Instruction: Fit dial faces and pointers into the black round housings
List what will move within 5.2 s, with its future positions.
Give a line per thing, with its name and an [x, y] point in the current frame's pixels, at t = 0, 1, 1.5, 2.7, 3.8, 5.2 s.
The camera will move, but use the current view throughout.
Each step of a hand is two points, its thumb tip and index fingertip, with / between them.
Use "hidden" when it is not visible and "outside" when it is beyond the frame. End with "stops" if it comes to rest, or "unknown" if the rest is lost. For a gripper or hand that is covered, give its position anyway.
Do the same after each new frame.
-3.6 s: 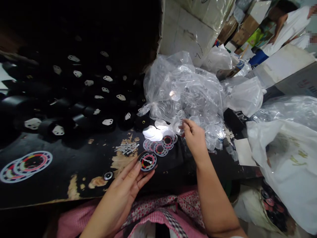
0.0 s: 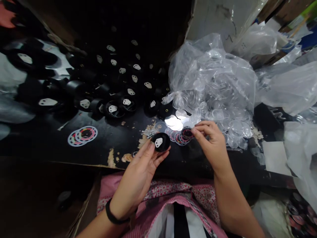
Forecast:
black round housing: [160, 142] [136, 149] [127, 148] [126, 148] [150, 143] [176, 154]
round printed dial face: [188, 133] [136, 148] [127, 148] [126, 148] [151, 144] [176, 154]
thin white pointer: hidden hidden hidden hidden [154, 146] [175, 154]
left hand: [156, 141]/[162, 138] [140, 149]/[141, 143] [128, 148]/[129, 143] [124, 147]/[128, 142] [153, 147]/[151, 138] [171, 151]/[177, 151]
right hand: [189, 131]/[187, 133] [162, 133]/[159, 131] [153, 138]/[156, 138] [151, 128]/[151, 129] [158, 145]/[158, 150] [214, 148]/[213, 152]

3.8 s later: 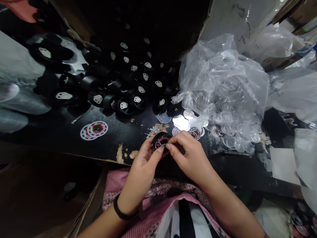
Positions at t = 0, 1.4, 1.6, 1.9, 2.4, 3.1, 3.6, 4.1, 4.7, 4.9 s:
black round housing: [161, 141] [185, 154] [183, 152] [185, 153] [186, 153] [179, 147] [178, 144] [179, 147] [179, 153] [176, 152]
small metal rod tool: hidden [207, 154] [207, 156] [208, 159] [232, 146] hidden hidden hidden hidden hidden
round printed dial face: [162, 143] [185, 154] [182, 151] [185, 153] [186, 153] [180, 148] [178, 144] [179, 147] [179, 155] [176, 155]
thin white pointer: [164, 145] [184, 154] [184, 154] [185, 153] [186, 153] [181, 148] [178, 144] [178, 146] hidden hidden
clear round plastic cover: hidden hidden hidden hidden hidden hidden hidden [216, 124] [180, 154] [177, 154]
left hand: [163, 146]/[162, 136] [180, 151]/[185, 152] [185, 155]/[186, 153] [183, 151]/[185, 150] [181, 151]/[185, 152] [181, 146]/[180, 140] [175, 144]/[176, 139] [174, 144]/[178, 142] [184, 153]/[183, 141] [184, 153]/[182, 141]
right hand: [169, 144]/[168, 149] [226, 151]/[226, 156] [193, 154]/[188, 164] [198, 160]/[198, 174] [240, 145]/[236, 147] [182, 148]/[182, 150] [204, 128]/[205, 124] [221, 127]/[218, 118] [185, 135]/[183, 144] [181, 132]/[181, 147]

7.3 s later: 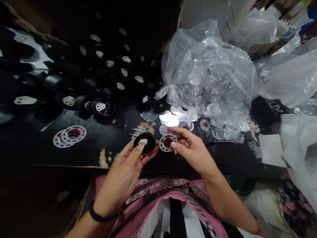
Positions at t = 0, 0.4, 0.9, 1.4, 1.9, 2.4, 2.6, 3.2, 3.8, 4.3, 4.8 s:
black round housing: [145, 143] [153, 142] [158, 146] [159, 146] [160, 146] [132, 151] [127, 149] [122, 139] [145, 141] [143, 145] [170, 150]
round printed dial face: [168, 143] [169, 143] [158, 147] [160, 149] [161, 149] [129, 152] [122, 151] [114, 139] [141, 143] [144, 148] [171, 150]
thin white pointer: hidden hidden hidden hidden hidden hidden hidden hidden [145, 145] [144, 150] [170, 150]
left hand: [145, 141]/[147, 137] [144, 139]/[154, 137] [152, 146]/[157, 137] [155, 148]/[160, 137] [157, 149]/[161, 138] [134, 153]/[135, 144] [126, 149]/[126, 145] [117, 138]/[122, 132] [146, 145]/[144, 135] [148, 150]/[145, 141] [164, 146]/[172, 147]
right hand: [170, 143]/[168, 132] [173, 138]/[172, 137] [161, 141]/[166, 140] [163, 142]/[168, 142] [162, 142]/[169, 142] [153, 137]/[152, 137] [148, 128]/[148, 128] [141, 139]/[145, 140] [150, 143]/[152, 149] [149, 153]/[160, 161] [220, 138]/[219, 138]

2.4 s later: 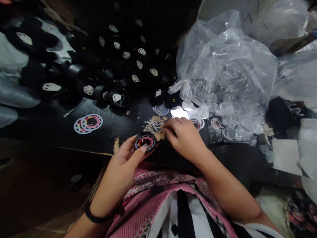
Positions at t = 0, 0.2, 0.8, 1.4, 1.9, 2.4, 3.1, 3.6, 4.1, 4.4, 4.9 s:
black round housing: [145, 143] [140, 140] [136, 130] [157, 134] [158, 138] [182, 146] [179, 144] [179, 145] [176, 139] [176, 139] [179, 139]
small metal rod tool: hidden hidden hidden hidden hidden [222, 143] [228, 143] [232, 143] hidden hidden hidden
round printed dial face: [145, 143] [139, 141] [133, 129] [158, 135] [161, 140] [184, 146] [179, 142] [182, 145] [180, 141] [179, 138] [182, 138]
thin white pointer: hidden hidden hidden [159, 137] [159, 143] [181, 146] [180, 145] [178, 145] [178, 143] [179, 141] [179, 139]
left hand: [148, 145]/[149, 137] [141, 140]/[141, 136] [134, 129]/[139, 123] [160, 137]/[158, 128] [162, 143]/[159, 134] [176, 141]/[183, 143] [179, 145]/[182, 144] [175, 142]/[181, 142] [176, 140]/[176, 130] [175, 138]/[175, 136] [176, 137]/[176, 133]
right hand: [165, 131]/[164, 131] [160, 122]/[161, 122] [155, 132]/[159, 134] [165, 137]/[166, 142] [164, 146]/[173, 155] [234, 138]/[234, 138] [187, 154]/[185, 168] [248, 138]/[243, 138] [180, 141]/[179, 142] [179, 138]/[178, 141] [211, 116]/[211, 108]

